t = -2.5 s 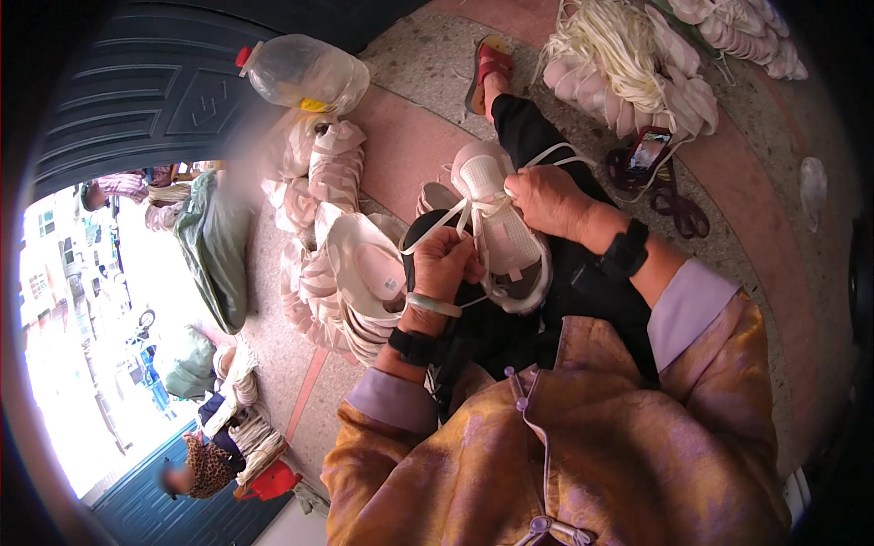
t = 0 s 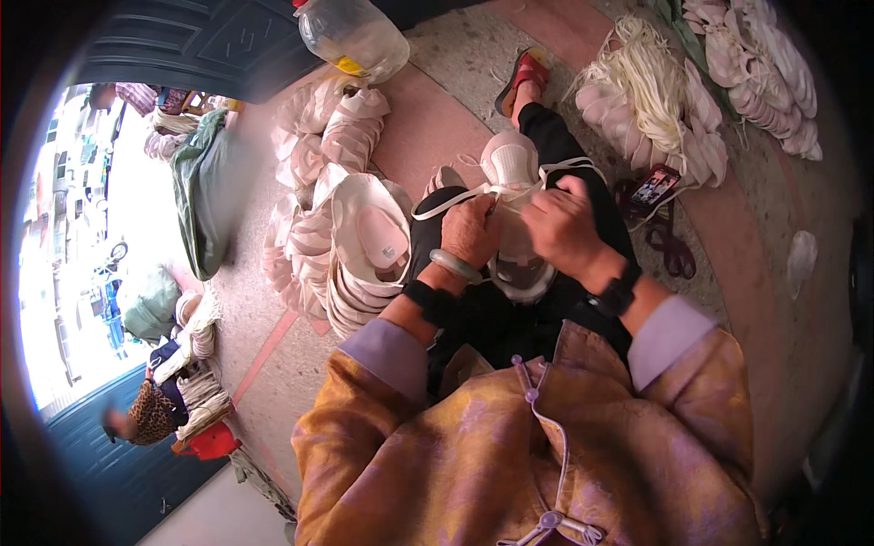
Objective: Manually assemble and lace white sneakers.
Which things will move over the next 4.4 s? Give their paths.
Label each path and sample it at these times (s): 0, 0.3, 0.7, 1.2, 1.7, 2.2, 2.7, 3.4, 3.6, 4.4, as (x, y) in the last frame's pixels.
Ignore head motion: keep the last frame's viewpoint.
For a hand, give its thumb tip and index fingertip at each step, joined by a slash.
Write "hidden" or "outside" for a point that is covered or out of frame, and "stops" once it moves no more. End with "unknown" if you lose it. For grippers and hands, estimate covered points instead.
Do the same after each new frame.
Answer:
white flat shoelace: (505, 195) (527, 200) (527, 199) (538, 179) (540, 175) (483, 199) (505, 198) (513, 198) (510, 200) (523, 196)
left hand: (493, 216)/(496, 203) (491, 209)/(491, 203) (507, 202)/(502, 198) (526, 200)/(512, 203) (527, 194)/(518, 197) (311, 304)/(305, 306) (414, 221)/(407, 220) (476, 190)/(479, 175) (474, 205)/(474, 200) (494, 196)/(489, 191)
right hand: (531, 215)/(535, 218) (691, 282)/(696, 282) (615, 232)/(619, 210) (532, 215)/(536, 196) (532, 209)/(531, 194) (537, 215)/(534, 198) (551, 190)/(554, 175) (558, 197)/(561, 191) (560, 206)/(566, 202) (657, 231)/(659, 228)

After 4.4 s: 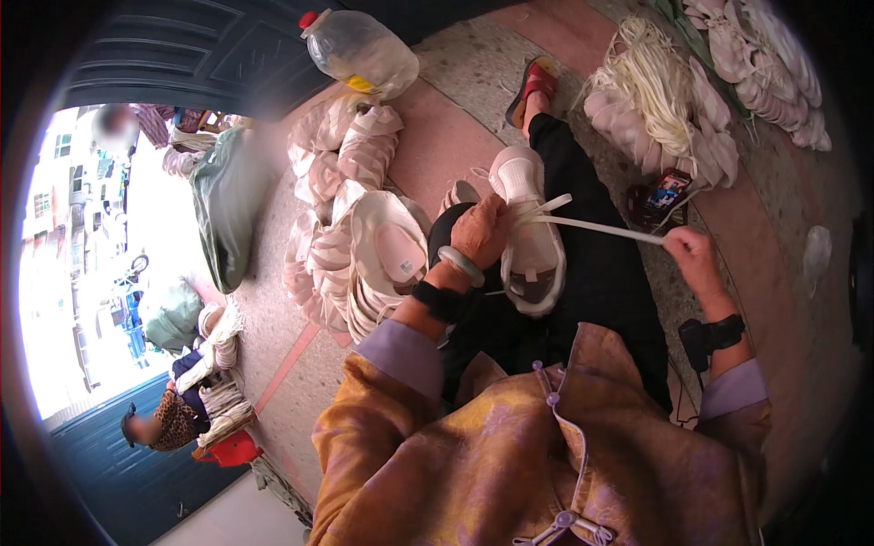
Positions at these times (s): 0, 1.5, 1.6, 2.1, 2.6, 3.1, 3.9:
white flat shoelace: (535, 214) (524, 217) (521, 218) (516, 220) (521, 219) (516, 218) (526, 221)
left hand: (507, 215)/(503, 211) (500, 247)/(502, 235) (485, 253)/(488, 245) (406, 290)/(409, 289) (346, 298)/(343, 299) (300, 339)/(300, 341) (485, 267)/(481, 275)
right hand: (668, 242)/(671, 239) (544, 208)/(552, 198) (543, 208)/(548, 198) (541, 212)/(545, 203) (611, 229)/(618, 227) (702, 229)/(700, 220) (586, 245)/(589, 261)

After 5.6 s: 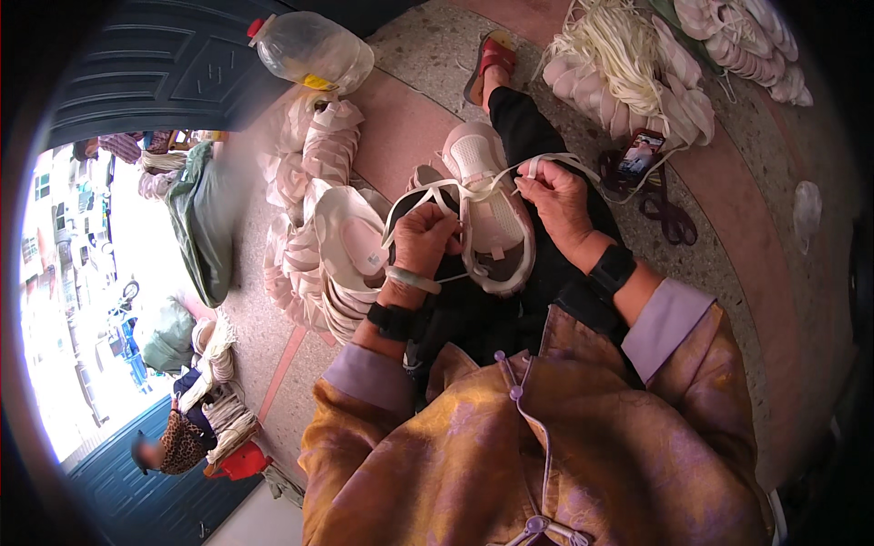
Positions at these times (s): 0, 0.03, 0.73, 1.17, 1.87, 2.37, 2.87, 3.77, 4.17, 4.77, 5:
white flat shoelace: (481, 187) (481, 187) (480, 182) (479, 183) (480, 183) (482, 180) (479, 181) (483, 183) (479, 180) (457, 181) (459, 182)
left hand: (456, 214)/(457, 221) (456, 216)/(457, 223) (454, 215)/(455, 225) (453, 215)/(454, 226) (452, 218)/(452, 226) (452, 217)/(454, 226) (453, 197)/(457, 208) (463, 202)/(469, 209) (465, 198)/(460, 200) (466, 216)/(456, 210) (461, 217)/(458, 207)
right hand: (520, 180)/(519, 175) (520, 179)/(520, 174) (520, 176)/(523, 170) (520, 176)/(523, 170) (521, 180)/(521, 173) (517, 181)/(519, 173) (507, 184)/(518, 177) (527, 202)/(527, 184) (516, 196)/(516, 181) (471, 205)/(473, 203) (470, 212)/(472, 208)

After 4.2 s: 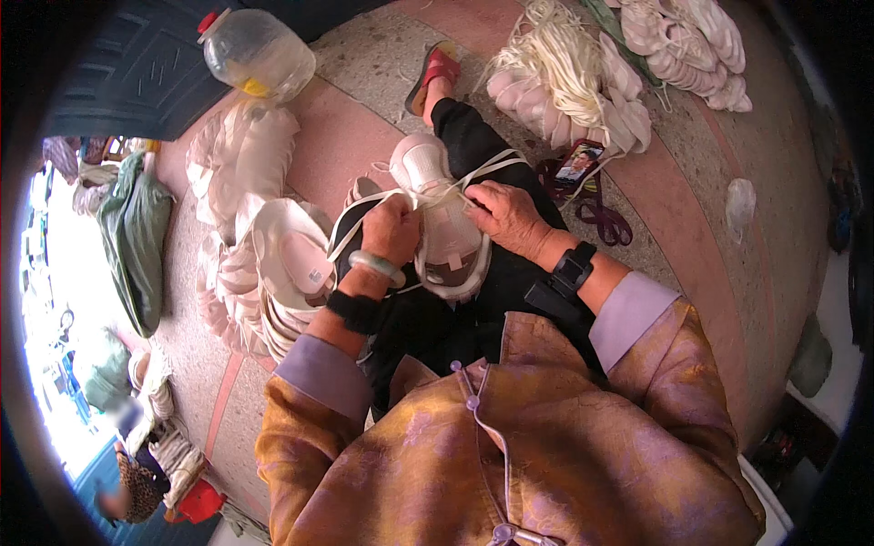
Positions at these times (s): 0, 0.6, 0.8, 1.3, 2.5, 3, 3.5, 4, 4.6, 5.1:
white flat shoelace: (434, 195) (413, 196) (415, 197) (412, 195) (448, 200) (448, 200) (432, 201) stops
left hand: (419, 214)/(412, 216) (422, 231)/(411, 226) (418, 233)/(414, 223) (414, 231)/(414, 220) (552, 305)/(558, 282) (518, 283)/(518, 270) (378, 204)/(375, 205) (422, 223)/(422, 211) (417, 236)/(417, 231) (421, 232)/(423, 225)
right hand: (472, 210)/(472, 195) (428, 220)/(429, 219) (426, 228)/(428, 223) (425, 225)/(427, 226) (578, 287)/(580, 287) (547, 272)/(550, 269) (474, 227)/(465, 210) (473, 226)/(463, 205) (466, 229)/(456, 206) (464, 221)/(460, 205)

